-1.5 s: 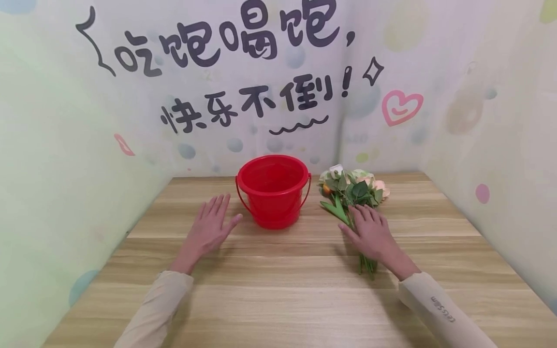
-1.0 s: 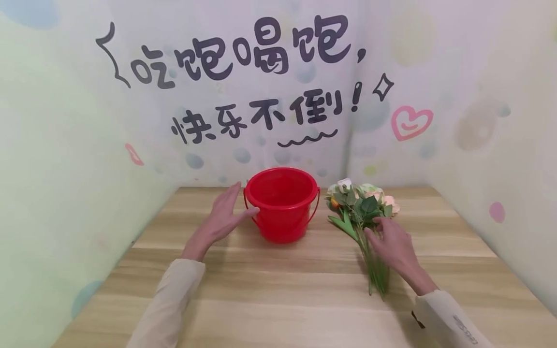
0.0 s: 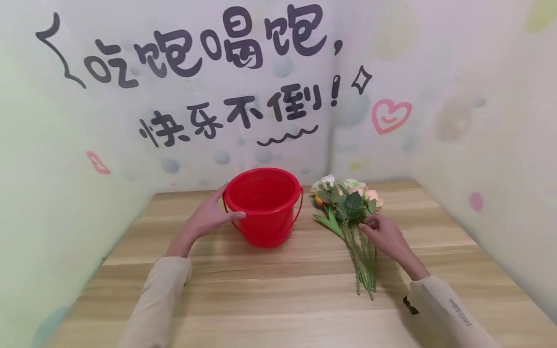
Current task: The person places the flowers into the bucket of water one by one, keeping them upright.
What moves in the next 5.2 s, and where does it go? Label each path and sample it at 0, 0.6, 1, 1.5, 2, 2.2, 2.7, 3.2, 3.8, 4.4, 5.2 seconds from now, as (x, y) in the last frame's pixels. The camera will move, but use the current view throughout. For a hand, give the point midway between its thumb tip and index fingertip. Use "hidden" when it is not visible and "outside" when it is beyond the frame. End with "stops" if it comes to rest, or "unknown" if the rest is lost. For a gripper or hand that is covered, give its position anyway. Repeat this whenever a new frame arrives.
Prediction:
small peach rose: (361, 191) (361, 191) (361, 190) (363, 188) (373, 170) (369, 160) (338, 143) (323, 115) (314, 125) (290, 134) (285, 149)
right hand: (360, 224) (369, 230) (368, 230) (371, 230) (374, 212) (367, 205) (332, 191) (307, 162) (298, 170) (286, 177) (295, 178)

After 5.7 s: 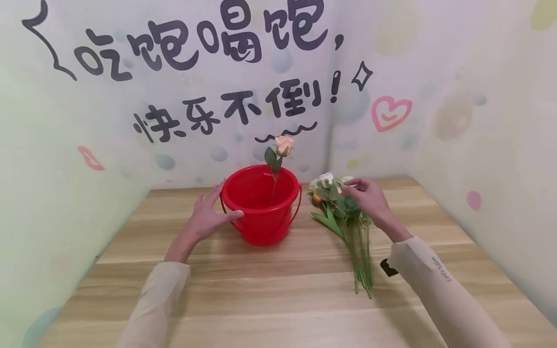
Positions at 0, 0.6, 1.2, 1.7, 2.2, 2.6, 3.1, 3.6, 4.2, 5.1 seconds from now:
large peach rose: (370, 199) (370, 199) (370, 199) (370, 198) (371, 197) (375, 191) (387, 169) (367, 153) (342, 127) (340, 114)
right hand: (341, 186) (370, 219) (368, 226) (367, 227) (369, 225) (373, 219) (378, 200) (357, 190) (326, 168) (311, 147)

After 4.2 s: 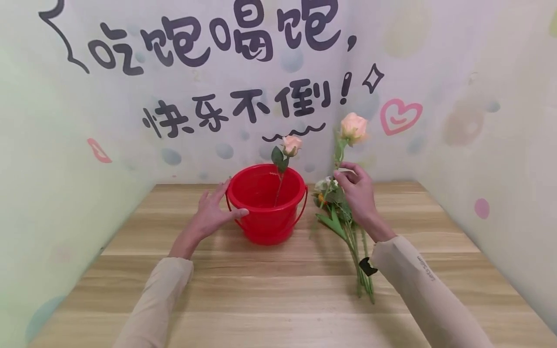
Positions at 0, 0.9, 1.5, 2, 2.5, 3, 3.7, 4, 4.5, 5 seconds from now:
large peach rose: (352, 129) (351, 116) (320, 131) (308, 136) (302, 140) (299, 151) stops
right hand: (334, 169) (320, 148) (301, 164) (293, 172) (289, 177) (293, 176) (347, 193) (366, 207) (371, 226) (365, 228)

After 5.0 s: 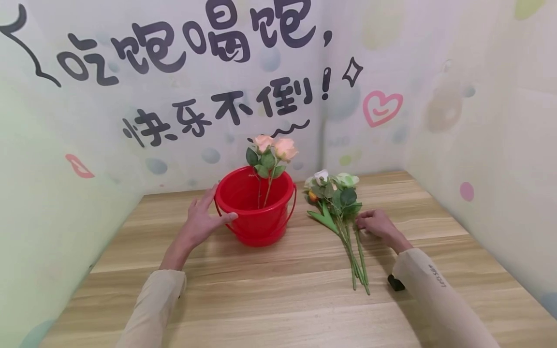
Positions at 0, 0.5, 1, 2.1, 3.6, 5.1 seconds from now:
pale green rose: (346, 181) (347, 181) (352, 181) (361, 149) (335, 93) (297, 116)
right hand: (355, 222) (355, 222) (360, 220) (357, 196) (305, 143) (282, 172)

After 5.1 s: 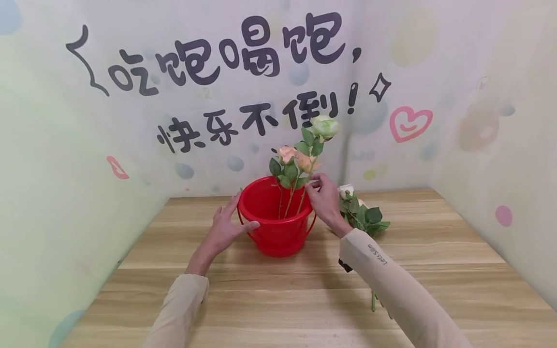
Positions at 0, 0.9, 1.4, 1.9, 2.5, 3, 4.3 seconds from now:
pale green rose: (324, 128) (324, 146) stops
right hand: (306, 182) (306, 187) (334, 188) (366, 209) (367, 231) (363, 238) (361, 239)

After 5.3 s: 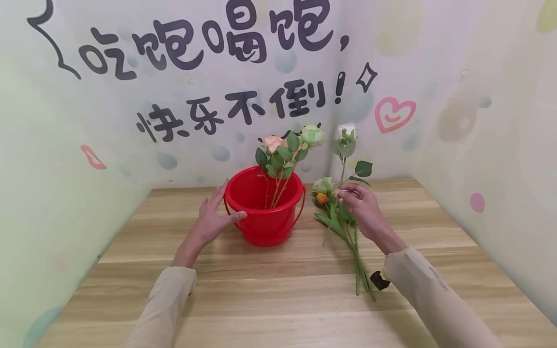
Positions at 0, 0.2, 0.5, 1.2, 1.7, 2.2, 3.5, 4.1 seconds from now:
white rose: (346, 133) (346, 121) (345, 111) (340, 106) (321, 112) (314, 121) (318, 122) (318, 122)
right hand: (337, 191) (331, 179) (322, 167) (312, 158) (300, 169) (295, 173) (323, 190) (359, 210)

